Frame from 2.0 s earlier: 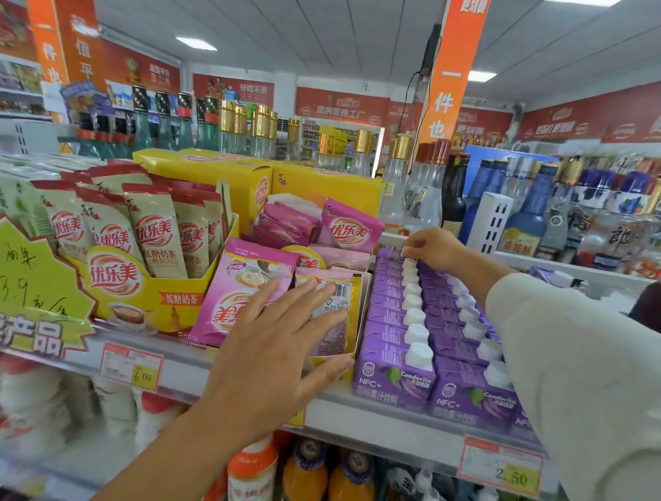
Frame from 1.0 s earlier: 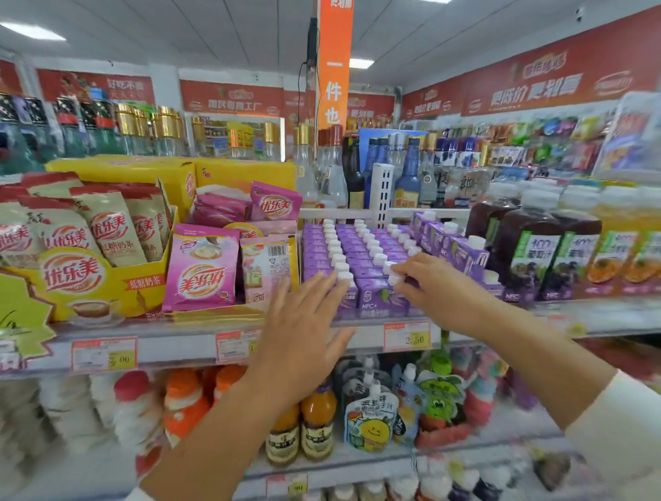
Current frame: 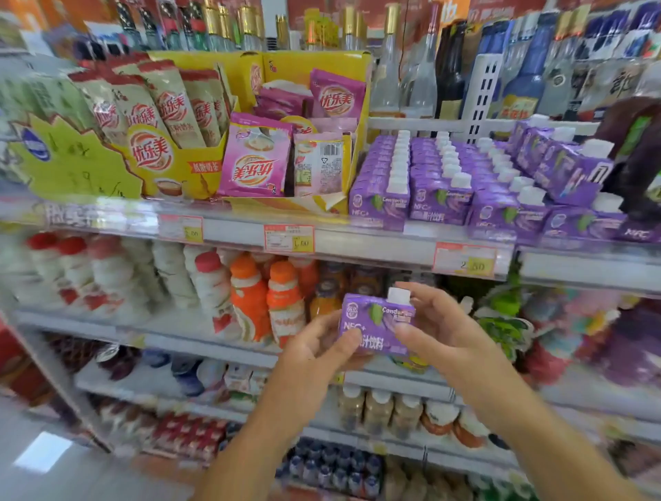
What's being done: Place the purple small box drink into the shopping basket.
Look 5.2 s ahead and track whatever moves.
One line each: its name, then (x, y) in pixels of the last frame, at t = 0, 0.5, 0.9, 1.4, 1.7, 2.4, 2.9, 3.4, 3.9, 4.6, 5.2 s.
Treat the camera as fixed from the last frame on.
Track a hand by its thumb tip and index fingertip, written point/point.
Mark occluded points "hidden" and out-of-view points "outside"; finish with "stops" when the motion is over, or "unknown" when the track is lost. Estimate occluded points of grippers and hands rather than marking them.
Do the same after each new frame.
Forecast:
small purple juice carton with white cap: (376, 323) (350, 376) (343, 379) (345, 385) (348, 390) (352, 386) (369, 395) (391, 393) (424, 298) (438, 206) (439, 211)
left hand: (361, 335)/(363, 316) (313, 386)/(328, 364) (319, 395)/(328, 374) (344, 386)/(352, 370) (331, 399)/(334, 367) (323, 399)/(338, 370) (362, 400)/(358, 360) (368, 422)/(367, 373) (407, 306)/(410, 261) (386, 225)/(381, 183) (416, 220)/(423, 194)
right hand: (399, 325)/(389, 290) (371, 383)/(372, 338) (337, 396)/(358, 375) (348, 394)/(347, 370) (372, 393)/(361, 368) (364, 405)/(368, 368) (373, 412)/(365, 379) (394, 420)/(393, 376) (462, 301)/(439, 278) (458, 192)/(446, 183) (453, 179)/(449, 179)

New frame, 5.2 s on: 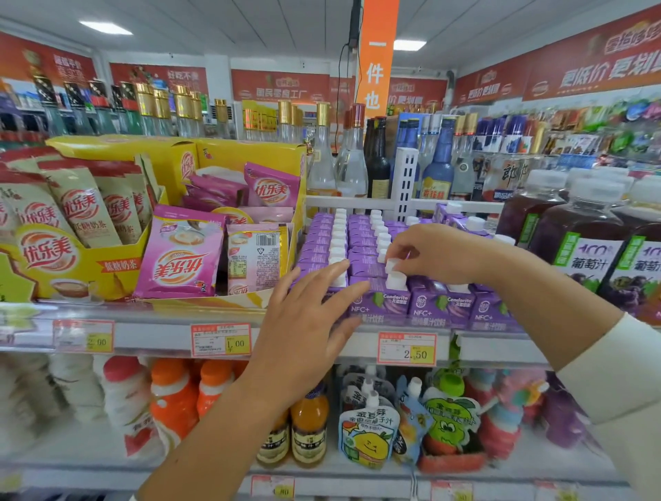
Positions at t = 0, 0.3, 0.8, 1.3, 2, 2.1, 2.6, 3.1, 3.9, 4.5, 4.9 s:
small purple juice carton with white cap: (374, 272) (398, 230) (317, 430) (308, 477) (319, 496) (319, 500) (334, 488) (338, 491) (341, 478) (402, 246) (374, 263)
left hand: (357, 313)/(363, 282) (358, 305)/(349, 259) (298, 446)/(299, 408) outside/(279, 456) (312, 495)/(320, 458) outside/(315, 462) outside/(302, 465) (300, 484)/(316, 463) outside/(311, 450) (358, 286)/(345, 246) (338, 302)/(337, 266)
right hand: (389, 264)/(386, 263) (422, 204)/(417, 207) (341, 447)/(338, 393) (334, 495)/(334, 447) outside/(321, 477) outside/(325, 475) (368, 478)/(350, 446) outside/(337, 446) outside/(355, 454) (427, 237)/(418, 222) (389, 256)/(383, 253)

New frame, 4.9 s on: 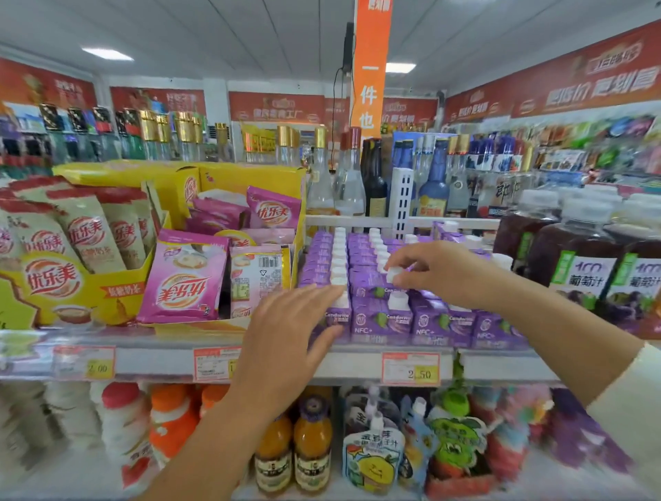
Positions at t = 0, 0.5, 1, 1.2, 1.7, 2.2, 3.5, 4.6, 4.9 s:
small purple juice carton with white cap: (372, 263) (373, 279) (397, 244) (387, 332) (350, 463) (349, 497) outside outside (374, 488)
left hand: (342, 323)/(339, 287) (340, 322)/(339, 287) (352, 315)/(335, 264) (377, 355)/(362, 299) (321, 493)/(326, 450) outside/(331, 500) outside/(328, 497) outside outside/(355, 452)
right hand: (390, 276)/(384, 273) (382, 270)/(381, 270) (421, 217)/(415, 221) (407, 306)/(399, 311) (375, 486)/(375, 451) outside/(362, 467) outside/(369, 465) outside (403, 488)/(384, 457)

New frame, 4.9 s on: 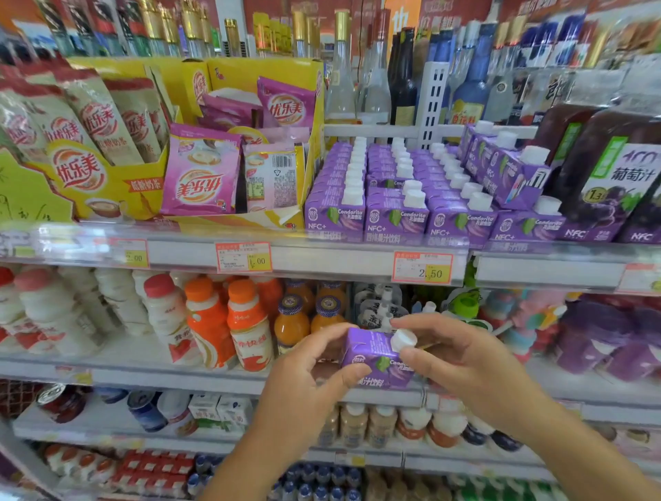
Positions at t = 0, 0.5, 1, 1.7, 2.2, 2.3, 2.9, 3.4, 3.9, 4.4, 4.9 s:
small purple juice carton with white cap: (378, 358) (407, 137) (392, 162) (390, 180) stops
small purple juice carton with white cap: (389, 179) (389, 179) (389, 175) (388, 171) (384, 175) (367, 236) (338, 375) (356, 373) (373, 363) (367, 433) outside
left hand: (370, 365)/(362, 328) (364, 193)/(352, 174) (352, 203)/(350, 186) (342, 208)/(338, 192) (354, 212)/(341, 155) (356, 245)/(349, 207) (311, 381)/(317, 350) (332, 392)/(330, 361) (360, 388)/(361, 357) (386, 478)/(379, 411) outside/(520, 495)
right hand: (403, 354)/(388, 331) (432, 119)/(420, 103) (406, 150)/(401, 144) (407, 169)/(398, 166) (404, 138)/(397, 146) (388, 202)/(379, 206) (353, 378)/(353, 335) (373, 378)/(381, 368) (370, 387)/(377, 329) (380, 445)/(373, 391) outside

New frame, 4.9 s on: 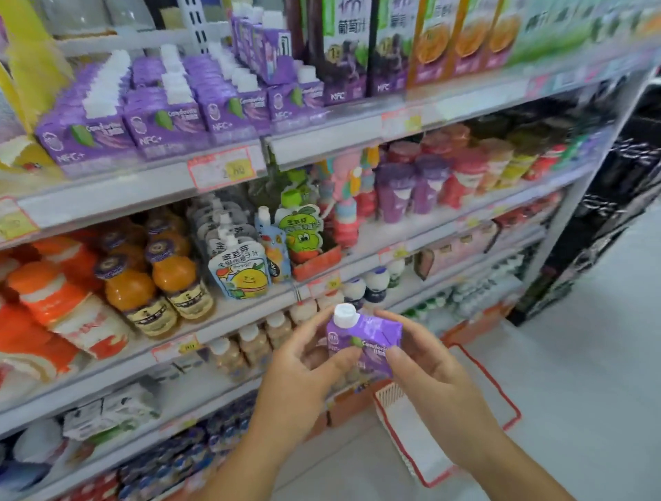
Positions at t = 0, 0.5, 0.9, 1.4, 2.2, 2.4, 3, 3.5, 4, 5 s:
small purple juice carton with white cap: (364, 340) (510, 330) (504, 346) (468, 387) (443, 401) (445, 406) (445, 406) hidden hidden hidden
left hand: (362, 357)/(350, 309) (500, 349)/(487, 313) (473, 352)/(469, 329) (445, 386)/(446, 371) (425, 380)/(425, 368) (436, 369)/(435, 355) (494, 281)/(491, 255) (235, 217)/(231, 166) (10, 122)/(7, 73) (84, 130)/(73, 108)
right hand: (380, 347)/(368, 315) (517, 353)/(511, 315) (505, 361)/(509, 340) (467, 393)/(471, 387) (443, 405)/(448, 396) (449, 389)/(452, 377) (496, 280)/(493, 264) (323, 214)/(306, 184) (131, 66)/(127, 55) (170, 72)/(180, 72)

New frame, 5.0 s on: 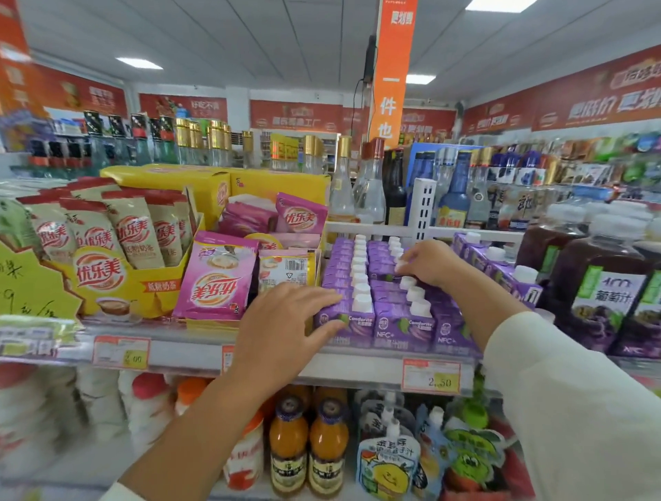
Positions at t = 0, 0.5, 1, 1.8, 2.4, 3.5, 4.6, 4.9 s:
small purple juice carton with white cap: (387, 269) (378, 291) (291, 476) (283, 490) outside outside (397, 244) (388, 272)
left hand: (345, 319)/(338, 294) (353, 326)/(334, 266) (260, 473)/(277, 444) (271, 494)/(287, 472) outside/(274, 483) outside/(302, 479) (324, 310)/(326, 287) (324, 318)/(327, 301)
right hand: (398, 268)/(403, 266) (401, 268)/(397, 267) (303, 484)/(316, 438) outside/(288, 480) outside/(320, 466) outside/(324, 488) (415, 232)/(407, 226) (399, 265)/(397, 264)

